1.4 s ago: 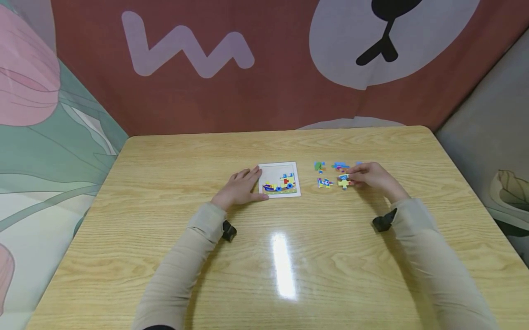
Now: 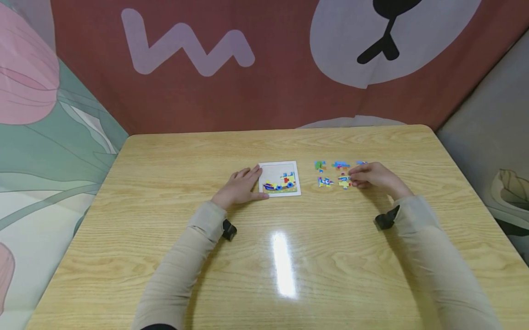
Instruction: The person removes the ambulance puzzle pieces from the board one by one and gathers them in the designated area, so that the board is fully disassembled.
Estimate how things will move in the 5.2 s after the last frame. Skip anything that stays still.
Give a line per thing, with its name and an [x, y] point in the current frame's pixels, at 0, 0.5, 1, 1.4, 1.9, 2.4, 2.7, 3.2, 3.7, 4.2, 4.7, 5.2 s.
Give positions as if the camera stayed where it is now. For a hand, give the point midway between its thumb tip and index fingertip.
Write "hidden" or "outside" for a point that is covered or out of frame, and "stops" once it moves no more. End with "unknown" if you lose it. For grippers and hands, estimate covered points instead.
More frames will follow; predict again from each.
right hand: [353, 175] [345, 165] [319, 166] [302, 171] [293, 179] [291, 179] [291, 179] [291, 179] [291, 179] [292, 175] [295, 172] [302, 169]

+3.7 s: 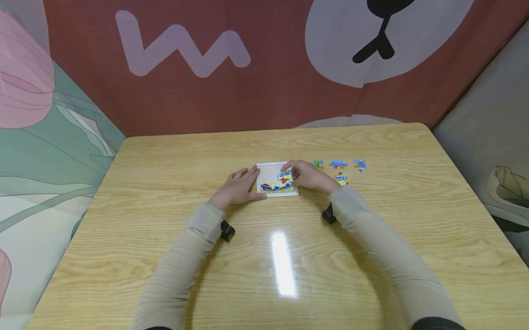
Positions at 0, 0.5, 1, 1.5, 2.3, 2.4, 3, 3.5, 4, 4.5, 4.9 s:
puzzle piece with red cross: [284, 177] [286, 176] [287, 176] [293, 173] [313, 167] [316, 167] [336, 168] [352, 170] [359, 174] [362, 178] [364, 180]
right hand: [288, 179] [289, 175] [292, 172] [299, 169] [321, 164] [325, 164] [344, 163] [360, 166] [367, 171] [370, 175] [371, 176]

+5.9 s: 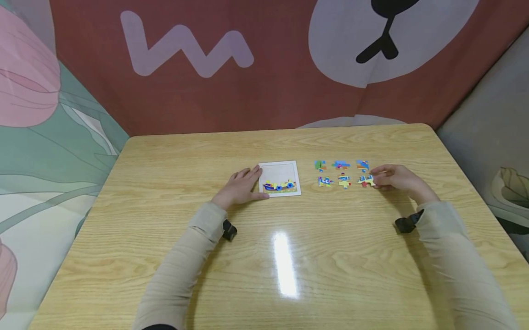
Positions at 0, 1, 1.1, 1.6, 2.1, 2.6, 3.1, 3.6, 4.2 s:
right hand: [374, 177] [375, 169] [372, 166] [346, 158] [310, 165] [280, 179] [273, 185] stops

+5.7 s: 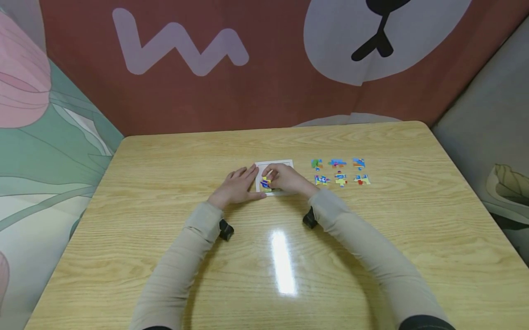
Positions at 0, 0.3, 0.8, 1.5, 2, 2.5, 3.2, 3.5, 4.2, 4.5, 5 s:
corner puzzle piece with blue and red stripes: [265, 184] [269, 184] [285, 181] [306, 183] [320, 185] [325, 191] [324, 196] stops
right hand: [268, 182] [271, 179] [288, 178] [309, 178] [323, 181] [328, 188] [327, 193] [327, 194] [328, 191] [321, 184] [304, 176]

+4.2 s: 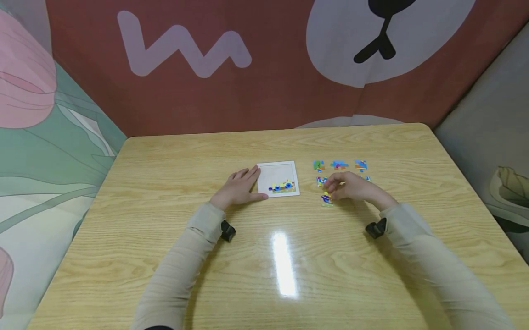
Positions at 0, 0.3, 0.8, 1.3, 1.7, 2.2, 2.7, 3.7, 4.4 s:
right hand: [330, 193] [323, 185] [305, 177] [292, 175] [287, 176] [281, 185] stops

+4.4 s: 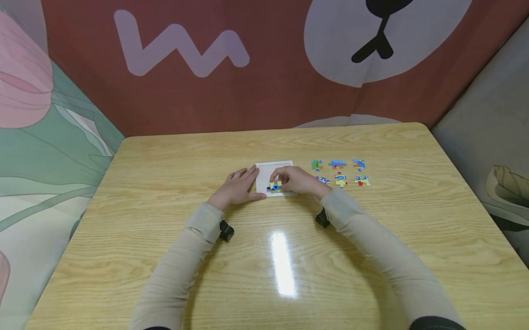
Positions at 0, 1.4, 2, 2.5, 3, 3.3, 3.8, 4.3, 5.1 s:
edge puzzle piece with blue wheel: [275, 187] [303, 182] [329, 185] [343, 193] [346, 197] stops
right hand: [277, 187] [309, 179] [336, 182] [349, 190] [351, 193] [352, 195] [353, 195] [349, 186] [310, 172]

